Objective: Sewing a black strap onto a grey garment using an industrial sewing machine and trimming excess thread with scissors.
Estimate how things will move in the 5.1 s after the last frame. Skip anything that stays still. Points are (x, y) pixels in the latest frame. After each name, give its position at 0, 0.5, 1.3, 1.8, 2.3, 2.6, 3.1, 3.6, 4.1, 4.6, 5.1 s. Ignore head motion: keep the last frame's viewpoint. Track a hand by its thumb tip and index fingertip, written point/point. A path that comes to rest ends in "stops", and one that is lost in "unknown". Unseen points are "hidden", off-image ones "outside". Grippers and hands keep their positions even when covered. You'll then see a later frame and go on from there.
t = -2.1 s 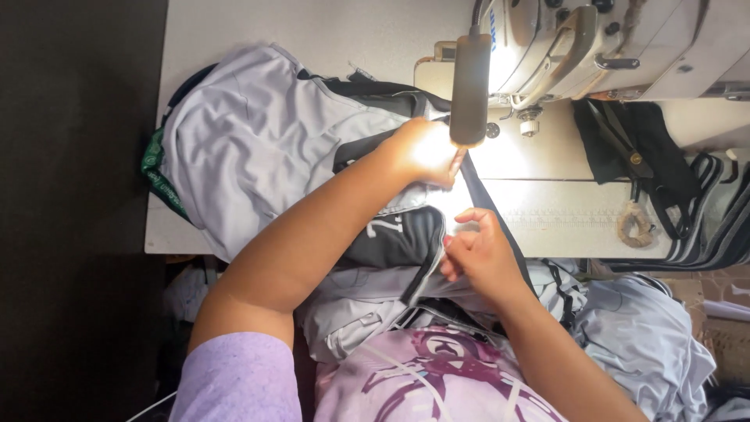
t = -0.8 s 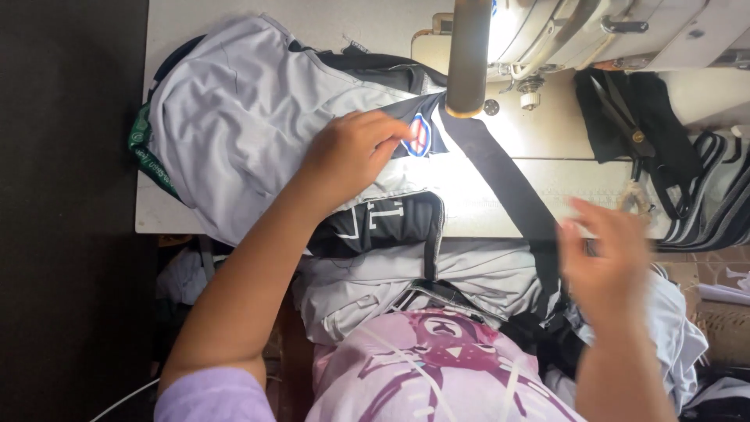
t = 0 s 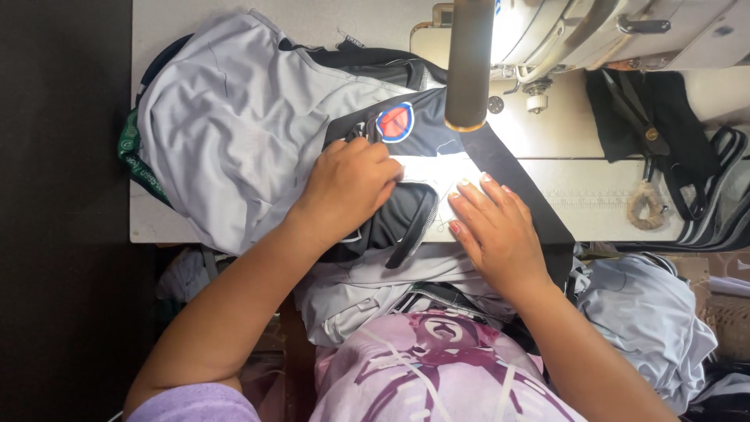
grey jersey with black panel and logo: (270, 135) (272, 135) (276, 133) (277, 135) (278, 134) (279, 133) (280, 133) (277, 135) (287, 143) (293, 144) (297, 145)
long black fabric strap: (554, 240) (554, 240) (554, 240) (554, 240) (554, 240) (554, 240) (554, 240) (564, 197) (496, 251) (484, 254) (430, 236)
left hand: (389, 186)/(389, 178) (400, 152)/(394, 157) (413, 158)/(410, 150) (433, 135)/(418, 148) (419, 136)/(406, 149) (425, 138)/(416, 147) (432, 217)/(462, 175) (430, 222)/(458, 172) (463, 190)/(449, 160) (458, 165)/(443, 149) (434, 128)/(441, 122)
right hand: (450, 224)/(452, 195) (421, 245)/(420, 218) (423, 247)/(411, 225) (439, 217)/(445, 188) (435, 223)/(446, 190) (435, 224)/(448, 190) (437, 225)/(450, 191) (581, 161)/(583, 165) (516, 263)/(525, 251) (503, 280)/(503, 270) (469, 182)/(478, 154)

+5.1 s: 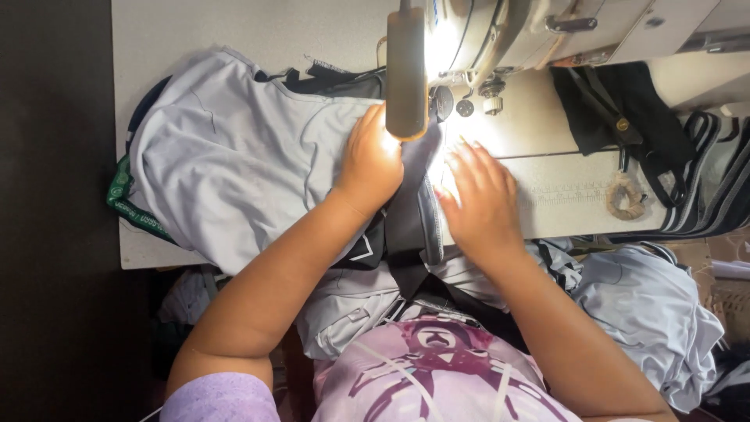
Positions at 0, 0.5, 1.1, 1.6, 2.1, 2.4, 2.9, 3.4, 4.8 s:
left hand: (401, 134)/(406, 129) (386, 126)/(401, 111) (419, 126)/(417, 121) (426, 123)/(418, 96) (412, 126)/(406, 129) (430, 124)/(418, 128) (412, 124)/(407, 123) (431, 138)/(441, 125) (430, 165)/(428, 157)
right hand: (439, 184)/(446, 156) (408, 189)/(432, 147) (401, 188)/(427, 142) (400, 185)/(423, 138) (408, 186)/(427, 137) (408, 186)/(429, 142) (405, 185)/(427, 137) (410, 178)/(433, 137) (427, 195)/(442, 162)

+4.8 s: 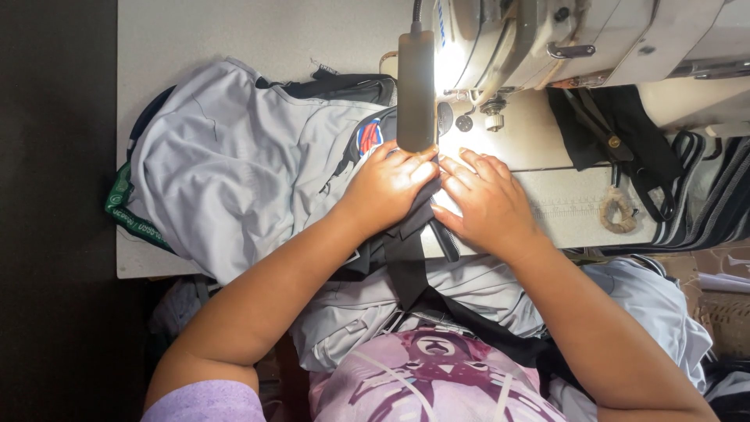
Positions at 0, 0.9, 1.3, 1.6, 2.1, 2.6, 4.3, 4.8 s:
grey jersey with black panel and logo: (264, 171) (262, 170) (262, 171) (263, 173) (261, 171) (261, 172) (256, 186) (256, 186)
right hand: (429, 208)/(443, 176) (433, 201)/(447, 172) (436, 195)/(449, 166) (436, 195)/(449, 167) (437, 194)/(449, 166) (437, 195)/(448, 166) (543, 250)/(544, 233) (513, 225)/(518, 222)

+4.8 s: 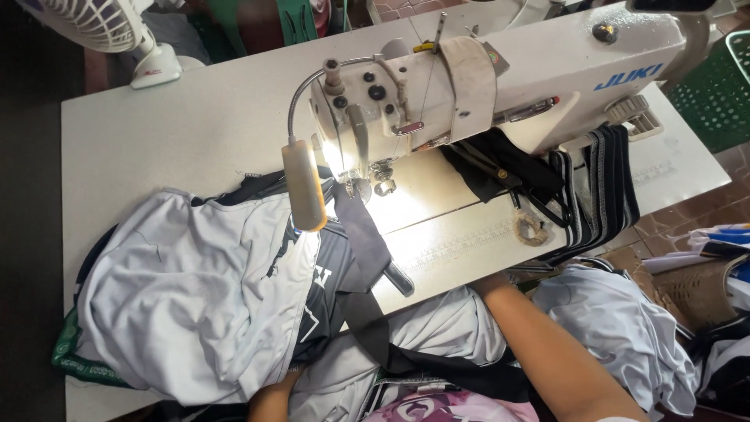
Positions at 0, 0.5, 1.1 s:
bundle of grey garments: (420, 331) (421, 333) (429, 365)
right hand: (458, 263)/(464, 258) (464, 287)/(473, 287) (480, 345)/(494, 343)

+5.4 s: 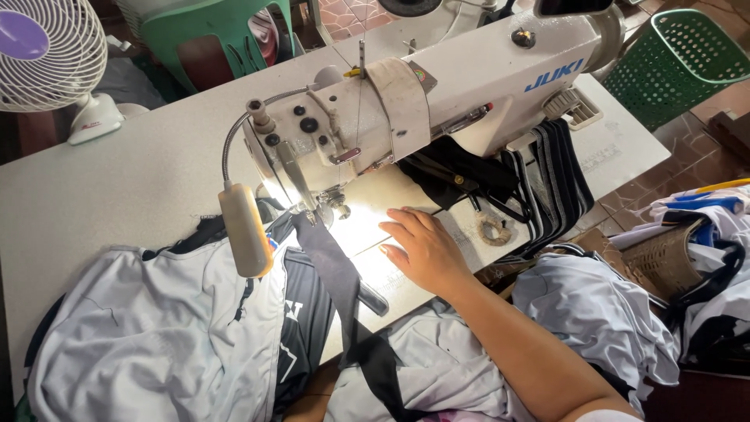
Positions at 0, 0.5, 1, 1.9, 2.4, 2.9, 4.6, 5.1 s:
grey jersey with black panel and logo: (187, 340) (187, 340) (187, 340) (260, 252) (250, 262) (265, 259) hidden hidden
long black fabric strap: (357, 334) (357, 334) (357, 334) (347, 293) (359, 298) (385, 305) (341, 256) (337, 250)
right hand: (387, 249)/(383, 228) (385, 248)/(382, 228) (387, 246)/(384, 226) (361, 305)/(356, 253) (371, 334)/(378, 288) (406, 264)/(410, 259) (330, 327)/(317, 287) (333, 329)/(321, 286)

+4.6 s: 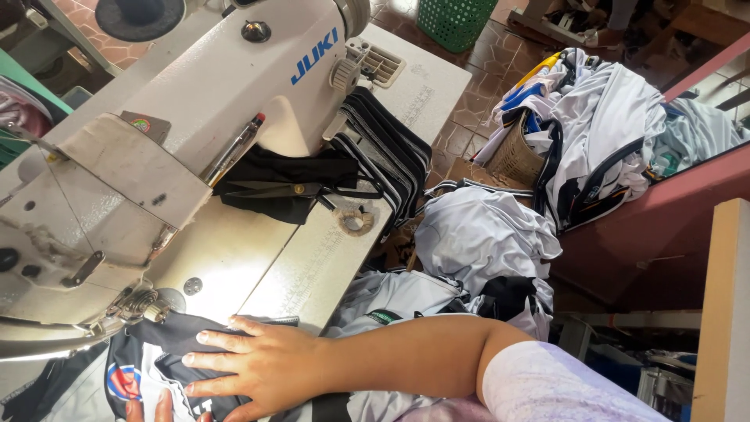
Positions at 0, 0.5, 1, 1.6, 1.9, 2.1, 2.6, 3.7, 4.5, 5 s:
grey jersey with black panel and logo: hidden hidden (109, 389) outside outside outside outside outside outside outside
long black fabric strap: (211, 334) (201, 332) (275, 339) (332, 303) (348, 250) (300, 221) (294, 334) outside (252, 198) (253, 195)
right hand: outside/(191, 391) outside/(194, 388) (265, 327)/(267, 324) (320, 300)/(304, 284) (323, 260)/(305, 247) (276, 236)/(269, 227) (287, 376)/(262, 341) outside/(449, 413) (295, 247)/(300, 223) (266, 313)/(244, 294)

